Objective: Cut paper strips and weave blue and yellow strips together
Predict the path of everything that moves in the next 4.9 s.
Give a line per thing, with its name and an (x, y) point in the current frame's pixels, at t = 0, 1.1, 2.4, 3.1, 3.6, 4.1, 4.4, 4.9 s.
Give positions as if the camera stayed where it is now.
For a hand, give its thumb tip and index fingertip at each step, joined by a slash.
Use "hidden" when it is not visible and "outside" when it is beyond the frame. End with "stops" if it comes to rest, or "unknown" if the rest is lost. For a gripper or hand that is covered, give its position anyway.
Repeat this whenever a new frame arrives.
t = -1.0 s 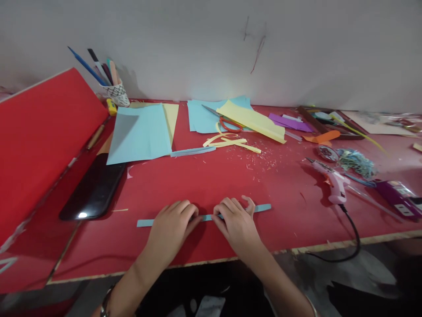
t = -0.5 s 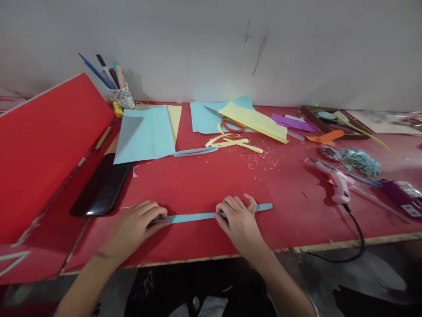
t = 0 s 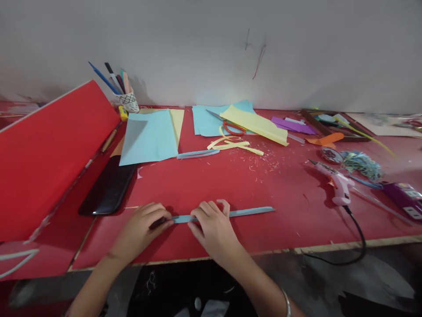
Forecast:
left hand: (175, 218)/(169, 224) (162, 228)/(175, 218) (195, 254)/(190, 220) (188, 253)/(183, 221) (188, 253)/(184, 221) (186, 251)/(186, 220) (182, 254)/(189, 219) (173, 255)/(190, 219)
right hand: (191, 218)/(194, 223) (190, 211)/(192, 219) (209, 209)/(212, 217) (240, 206)/(242, 215) (253, 206)/(255, 213) (267, 204)/(269, 213) (276, 206)/(271, 206) (188, 263)/(197, 215)

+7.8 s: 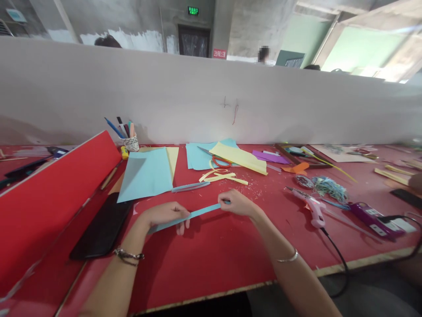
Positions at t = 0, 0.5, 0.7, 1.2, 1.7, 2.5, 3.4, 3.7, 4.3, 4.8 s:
long folded blue paper strip: (194, 214) (195, 213) (196, 213) (192, 223) (186, 233) (186, 214) (199, 194) (201, 188) (203, 205) (205, 204)
left hand: (194, 215)/(187, 232) (191, 215)/(185, 230) (196, 215)/(192, 229) (200, 214)/(201, 219) (197, 217)/(196, 224) (199, 209)/(197, 212) (173, 193)/(173, 198) (166, 183)/(170, 182) (205, 204)/(202, 209) (202, 201)/(198, 209)
right hand: (224, 205)/(224, 210) (234, 189)/(232, 194) (209, 205)/(209, 207) (205, 213)/(204, 219) (204, 212)/(203, 219) (203, 209)/(208, 218) (224, 191)/(230, 197) (225, 189)/(230, 196) (212, 203)/(209, 206) (220, 203)/(218, 207)

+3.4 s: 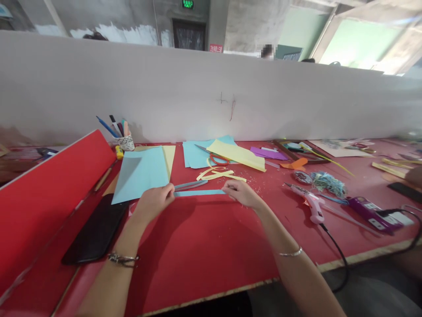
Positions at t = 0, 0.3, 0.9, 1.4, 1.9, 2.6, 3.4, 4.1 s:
long folded blue paper strip: (196, 193) (198, 187) (201, 204) (203, 203) (187, 192) (177, 209) (193, 188) (202, 204)
left hand: (170, 193)/(170, 198) (162, 183)/(166, 182) (202, 203)/(200, 208) (199, 201)/(196, 209) (186, 192)/(182, 201) (197, 202)/(193, 210) (155, 182)/(159, 185) (203, 203)/(197, 211)
right hand: (222, 189)/(228, 195) (223, 188)/(228, 195) (210, 202)/(207, 205) (218, 202)/(216, 205) (239, 176)/(235, 177) (199, 206)/(200, 212) (218, 189)/(219, 196) (207, 202)/(206, 209)

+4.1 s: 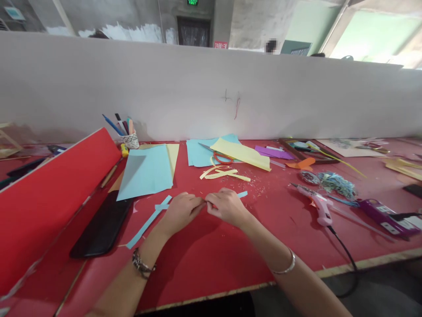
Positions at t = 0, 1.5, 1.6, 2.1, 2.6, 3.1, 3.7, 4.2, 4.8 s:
long folded blue paper strip: (204, 203) (230, 174) (226, 167) (214, 188) (221, 181) (210, 204) (199, 203) (197, 202) (205, 196)
shorter blue paper strip: (150, 222) (153, 218) (153, 217) (176, 200) (203, 193) (211, 184) stops
left hand: (205, 202)/(200, 210) (165, 195)/(162, 192) (166, 198)/(161, 200) (188, 196)/(188, 198) (194, 196)/(196, 192) (206, 203)/(213, 193) (200, 204)/(199, 209) (186, 201)/(185, 208) (153, 183)/(156, 187)
right hand: (210, 201)/(209, 208) (231, 178)/(230, 184) (231, 177)/(231, 184) (210, 194)/(207, 193) (220, 187)/(223, 191) (211, 205)/(207, 207) (207, 206)/(210, 214) (221, 199)/(231, 208) (229, 193)/(238, 203)

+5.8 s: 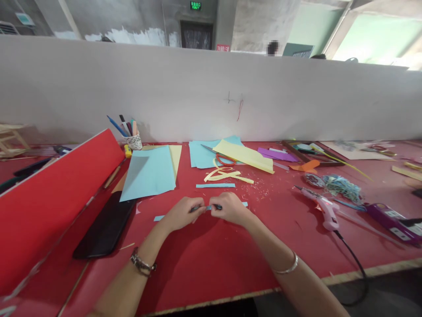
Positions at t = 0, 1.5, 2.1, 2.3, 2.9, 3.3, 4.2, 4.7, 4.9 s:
long folded blue paper strip: (206, 208) (200, 199) (219, 185) (205, 203) (203, 246) (214, 255) (221, 257) (205, 260) (204, 260)
left hand: (206, 208)/(198, 216) (184, 198)/(184, 205) (181, 188)/(182, 192) (198, 196)/(204, 195) (209, 201)/(206, 208) (215, 209)/(213, 216) (210, 203)/(210, 215) (208, 196)/(204, 213) (208, 196)/(203, 212)
right hand: (217, 209)/(218, 213) (222, 196)/(224, 202) (224, 188)/(225, 193) (205, 209)/(209, 212) (206, 200)/(209, 199) (207, 196)/(207, 204) (210, 195)/(218, 206) (203, 200)/(209, 214) (204, 199)/(209, 213)

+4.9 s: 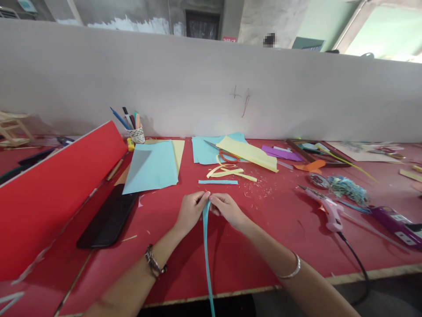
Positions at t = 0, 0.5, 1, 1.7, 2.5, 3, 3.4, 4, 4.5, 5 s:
long folded blue paper strip: (206, 255) (213, 256) (206, 252) (210, 247) (207, 242) (206, 240) (205, 241) (203, 237) (201, 232) (203, 230)
left hand: (211, 192)/(205, 208) (210, 189)/(205, 205) (212, 193)/(209, 208) (214, 196)/(213, 210) (214, 194)/(213, 210) (213, 193)/(210, 209) (207, 191)/(205, 207) (212, 193)/(210, 210) (213, 192)/(213, 208) (211, 192)/(215, 211)
right hand: (207, 195)/(212, 209) (210, 195)/(215, 207) (209, 192)/(215, 206) (213, 190)/(216, 202) (211, 190)/(215, 203) (211, 189)/(216, 204) (207, 194)/(213, 207) (208, 192)/(216, 210) (212, 188)/(217, 202) (208, 194)/(212, 205)

